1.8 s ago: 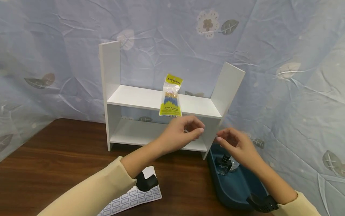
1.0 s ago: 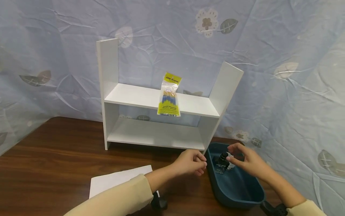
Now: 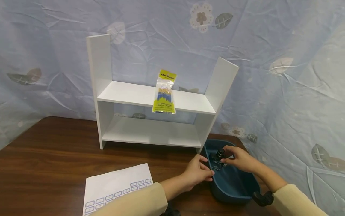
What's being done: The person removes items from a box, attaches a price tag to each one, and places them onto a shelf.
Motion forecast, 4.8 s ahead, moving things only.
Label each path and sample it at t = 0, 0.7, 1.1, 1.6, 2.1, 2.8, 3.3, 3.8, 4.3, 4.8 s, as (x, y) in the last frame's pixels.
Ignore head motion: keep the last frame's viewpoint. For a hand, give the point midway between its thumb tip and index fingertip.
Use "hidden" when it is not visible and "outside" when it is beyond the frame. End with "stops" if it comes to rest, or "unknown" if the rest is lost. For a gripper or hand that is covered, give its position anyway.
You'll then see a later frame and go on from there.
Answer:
black glass perfume bottle: (218, 160) (218, 160) (218, 160) (219, 157) (222, 149) (204, 161) (187, 170) (174, 179) (169, 179) (168, 179)
left hand: (210, 167) (211, 167) (210, 167) (211, 167) (211, 168) (183, 164) (162, 160) (140, 162) (128, 169) (126, 172)
right hand: (218, 157) (219, 156) (219, 155) (224, 153) (227, 145) (209, 157) (192, 166) (178, 173) (172, 174) (171, 175)

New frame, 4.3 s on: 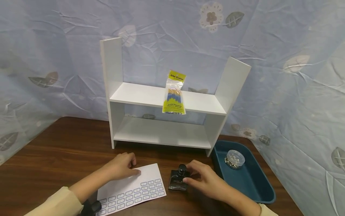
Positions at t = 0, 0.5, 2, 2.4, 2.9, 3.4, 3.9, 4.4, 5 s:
white sheet of blue-bordered labels: (131, 188) (131, 188) (131, 184) (134, 164) (150, 150) (166, 146) (172, 146) (173, 139) (173, 139)
small blue-bordered price tag sticker: (144, 184) (144, 184) (144, 179) (147, 158) (159, 147) (176, 147) (180, 145) (183, 140) (183, 139)
left hand: (138, 169) (136, 172) (136, 164) (137, 145) (146, 134) (164, 132) (163, 132) (154, 129) (159, 130)
right hand: (182, 175) (181, 176) (180, 176) (184, 169) (194, 146) (185, 140) (188, 139) (191, 136) (191, 136)

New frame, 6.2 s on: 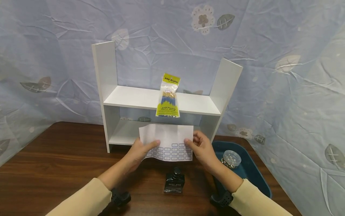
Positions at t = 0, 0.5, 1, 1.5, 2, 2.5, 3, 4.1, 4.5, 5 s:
white sheet of blue-bordered labels: (167, 143) (167, 144) (165, 143) (163, 143) (161, 143) (160, 144) (162, 143) (161, 143) (160, 152) (151, 159)
left hand: (158, 138) (159, 139) (157, 139) (156, 139) (158, 139) (160, 139) (161, 140) (159, 141) (156, 142) (143, 147)
right hand: (184, 137) (184, 138) (186, 135) (179, 143) (174, 145) (174, 145) (177, 144) (176, 147) (178, 147) (181, 147)

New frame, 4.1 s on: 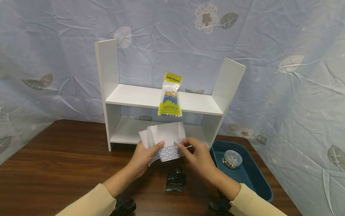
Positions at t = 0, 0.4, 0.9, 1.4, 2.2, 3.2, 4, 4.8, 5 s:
white sheet of blue-bordered labels: (163, 142) (162, 151) (153, 158) (139, 169) (127, 174) (124, 175) stops
small blue-bordered price tag sticker: (177, 144) (178, 145) (180, 145) (182, 146) (185, 151) (190, 158) (190, 169) (180, 187) (177, 189)
left hand: (161, 140) (157, 141) (145, 146) (128, 157) (114, 159) (120, 151) (163, 169) (174, 177) (174, 177)
right hand: (178, 146) (180, 146) (182, 146) (185, 147) (188, 152) (193, 160) (193, 171) (182, 187) (180, 190)

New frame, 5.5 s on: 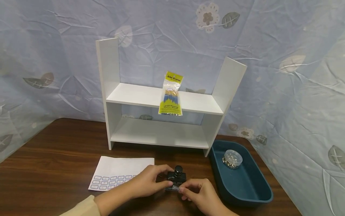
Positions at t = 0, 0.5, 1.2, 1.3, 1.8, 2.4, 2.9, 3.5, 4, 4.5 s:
black glass perfume bottle: (176, 179) (176, 179) (176, 179) (176, 179) (176, 179) (177, 180) (177, 179) (177, 179) (177, 178) (174, 165)
small blue-bordered price tag sticker: (176, 188) (176, 188) (175, 187) (175, 187) (176, 188) (177, 189) (176, 188) (176, 188) (177, 187) (175, 171)
left hand: (174, 178) (175, 181) (175, 181) (175, 181) (175, 181) (175, 181) (175, 181) (175, 181) (175, 181) (173, 165)
right hand: (178, 189) (178, 188) (178, 189) (178, 188) (178, 189) (181, 190) (178, 180) (177, 179) (178, 180) (177, 166)

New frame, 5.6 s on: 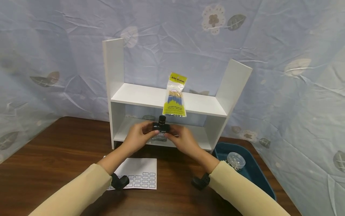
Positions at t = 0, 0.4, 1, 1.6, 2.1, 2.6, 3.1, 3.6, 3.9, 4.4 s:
black glass perfume bottle: (161, 129) (156, 124) (152, 121) (150, 123) stops
small blue-bordered price tag sticker: (161, 135) (156, 129) (152, 127) stops
left hand: (158, 128) (152, 122) (147, 119) (145, 120) (145, 121) (145, 121) (144, 122) (143, 121) (150, 126) (170, 141)
right hand: (164, 131) (159, 126) (155, 125) (153, 126) (153, 127) (153, 126) (156, 126) (164, 129) (174, 134) (208, 142)

